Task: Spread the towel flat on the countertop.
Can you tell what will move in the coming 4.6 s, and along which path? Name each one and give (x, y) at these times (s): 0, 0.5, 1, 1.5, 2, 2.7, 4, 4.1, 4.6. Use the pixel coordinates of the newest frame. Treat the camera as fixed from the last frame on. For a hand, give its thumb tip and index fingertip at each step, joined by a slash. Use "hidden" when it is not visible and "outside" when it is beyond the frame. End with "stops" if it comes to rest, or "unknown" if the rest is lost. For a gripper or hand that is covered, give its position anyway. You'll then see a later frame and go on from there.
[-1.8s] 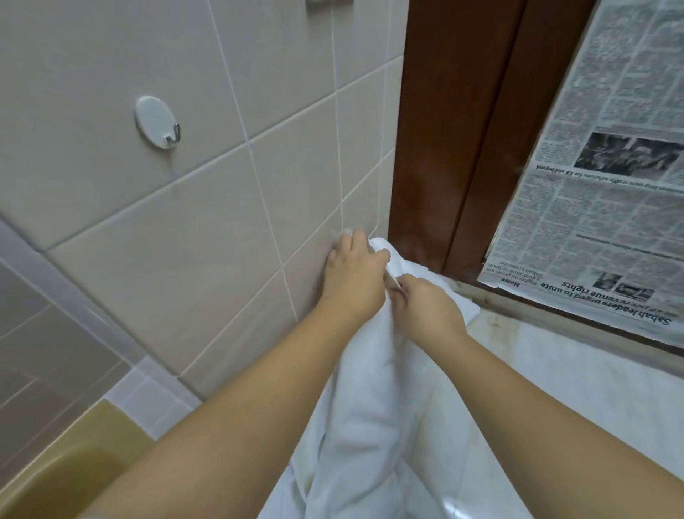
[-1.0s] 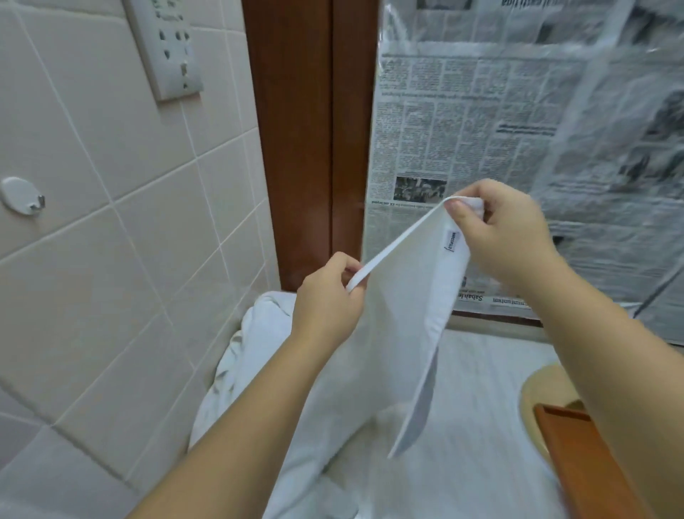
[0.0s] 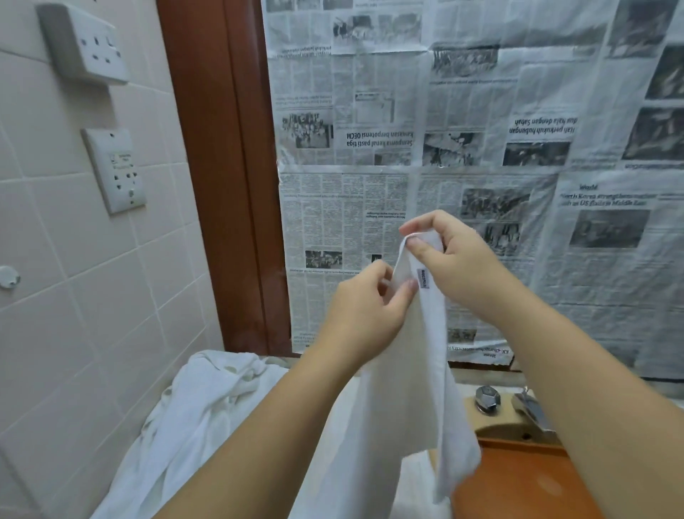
white hand towel: (398, 396) (343, 440) outside outside hidden outside outside outside outside
left hand: (412, 282)/(395, 294) (354, 238)/(354, 263) (297, 388)/(299, 400) (322, 420)/(311, 425) (229, 116)/(235, 110) (218, 501)/(215, 483) (289, 438)/(283, 445) (293, 426)/(287, 433) (307, 395)/(304, 401)
right hand: (413, 238)/(405, 234) (362, 321)/(356, 318) (400, 466)/(393, 461) (475, 502)/(494, 501) (626, 179)/(606, 190) outside (419, 447)/(426, 447) (416, 433)/(426, 434) (417, 404)/(419, 406)

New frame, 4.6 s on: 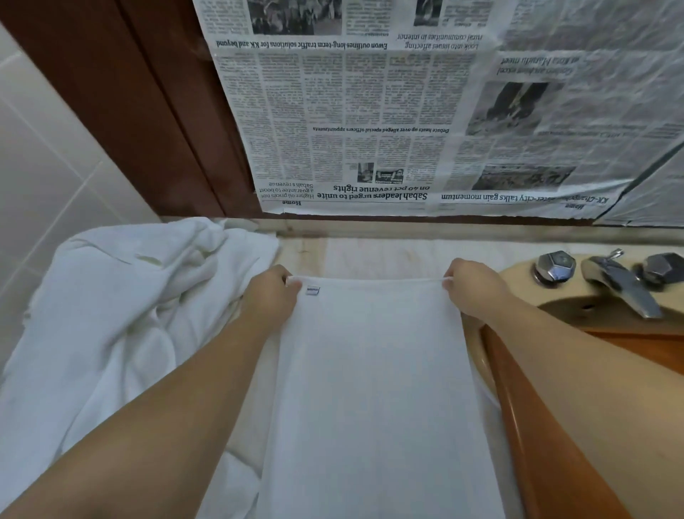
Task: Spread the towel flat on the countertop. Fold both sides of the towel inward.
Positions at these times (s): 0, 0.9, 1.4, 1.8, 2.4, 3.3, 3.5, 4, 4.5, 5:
white hand towel: (379, 439) (392, 391) (379, 397) (351, 397) (339, 368) (370, 401) (372, 404) (353, 442) (347, 444) (354, 412)
left hand: (294, 279)/(290, 286) (343, 268)/(325, 268) (497, 385)/(463, 387) (422, 375)/(431, 398) (296, 382)/(297, 399) (335, 403)/(332, 421) (357, 441)/(335, 476) outside outside (368, 474)/(324, 445)
right hand: (454, 280)/(456, 282) (437, 251)/(452, 259) (441, 245)/(442, 248) (415, 234)/(416, 237) (313, 272)/(322, 270) (353, 291)/(358, 263) stops

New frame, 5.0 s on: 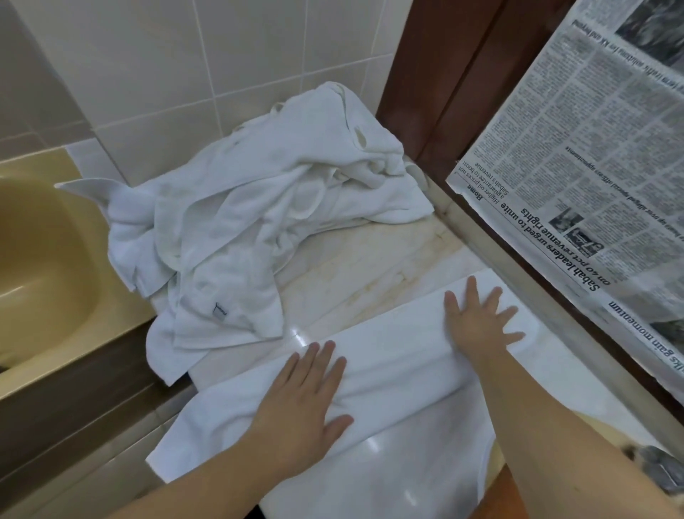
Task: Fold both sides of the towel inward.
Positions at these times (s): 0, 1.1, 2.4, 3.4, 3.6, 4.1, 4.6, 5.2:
white hand towel: (369, 369) (372, 374) (355, 383) (359, 394) (379, 388) (394, 382) (397, 386) (384, 399)
left hand: (345, 411)/(333, 362) (348, 416)/(336, 368) (266, 399)/(247, 382) (273, 398)/(262, 391) (293, 404)/(282, 399) (283, 424)/(275, 396) (277, 428)/(268, 422) (268, 424)/(267, 418)
right hand: (449, 293)/(471, 282) (450, 309)/(470, 292) (372, 353)/(384, 318) (385, 366)/(408, 340) (409, 351)/(430, 327) (328, 470)/(357, 456) outside outside

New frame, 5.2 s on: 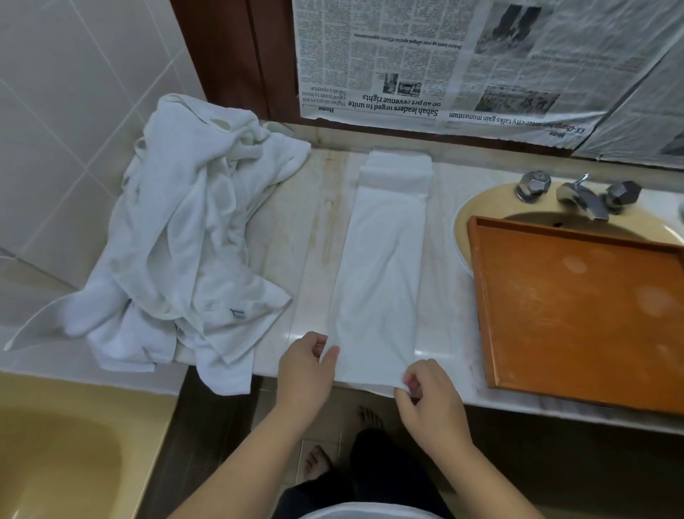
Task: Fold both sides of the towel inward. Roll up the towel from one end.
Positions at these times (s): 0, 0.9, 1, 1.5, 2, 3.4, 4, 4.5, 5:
left hand: (333, 345)/(329, 344) (407, 338)/(347, 307) (409, 340)/(346, 309) (408, 293)/(350, 276) (423, 279)/(353, 251) (327, 378)/(335, 365) (335, 348)/(339, 343) (333, 343)/(339, 335) (332, 333)/(334, 328)
right hand: (400, 391)/(407, 391) (354, 305)/(342, 283) (355, 288)/(348, 261) (359, 225)/(369, 201) (355, 218)/(367, 190) (410, 395)/(408, 384) (407, 374)/(403, 361) (413, 358)/(405, 349) (409, 375)/(401, 353)

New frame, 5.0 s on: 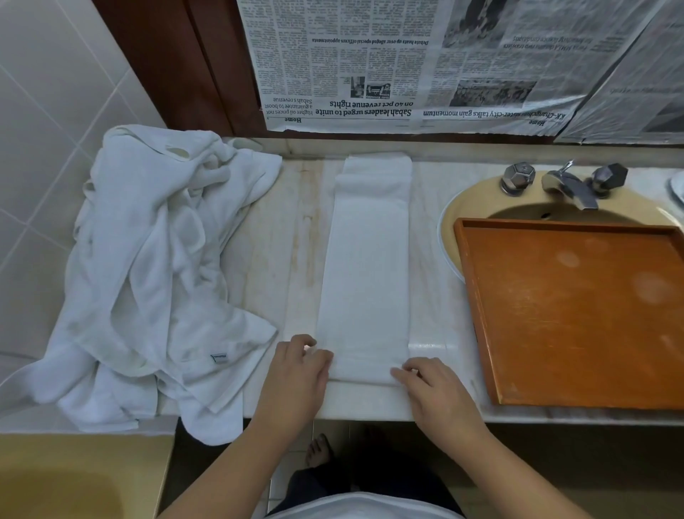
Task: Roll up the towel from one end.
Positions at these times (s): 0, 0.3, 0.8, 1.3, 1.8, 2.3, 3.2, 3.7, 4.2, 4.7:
white hand towel: (368, 273) (367, 271) (368, 267) (367, 263) (367, 268) (366, 266) (366, 264) (364, 265) (364, 264) (364, 259)
left hand: (324, 363)/(325, 358) (323, 366)/(325, 349) (326, 337)/(329, 335) (326, 336)/(328, 337) (336, 352)/(330, 339) (329, 341)/(331, 333) (327, 328)/(332, 320) (334, 344)/(332, 333) (333, 335)/(336, 325) (331, 322)/(333, 318)
right hand: (409, 398)/(398, 376) (409, 380)/(397, 363) (409, 360)/(397, 348) (408, 346)/(398, 335) (409, 362)/(398, 341) (403, 341)/(393, 327) (410, 338)/(405, 320) (411, 338)/(407, 322) (403, 338)/(399, 320) (403, 319)/(401, 319)

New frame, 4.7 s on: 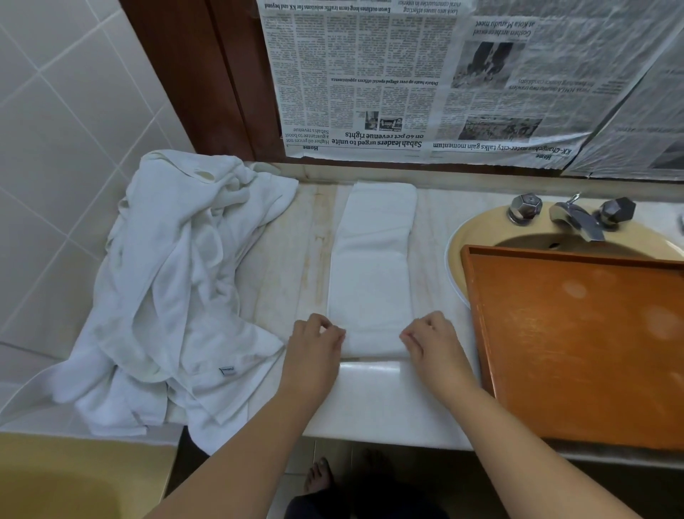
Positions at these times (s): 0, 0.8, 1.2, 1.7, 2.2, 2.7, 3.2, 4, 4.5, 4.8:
left hand: (337, 341)/(339, 337) (342, 329)/(341, 329) (348, 363)/(342, 344) (350, 332)/(343, 323) (349, 357)/(344, 339) (350, 326)/(346, 322) (348, 334)/(343, 324) (350, 342)/(360, 326) (376, 337)/(360, 324) (369, 325)/(362, 327)
right hand: (407, 341)/(405, 341) (405, 335)/(404, 337) (404, 370)/(406, 351) (409, 338)/(406, 339) (405, 364)/(408, 347) (411, 333)/(410, 332) (409, 345)/(410, 334) (401, 353)/(395, 320) (383, 345)/(395, 320) (385, 341)/(394, 325)

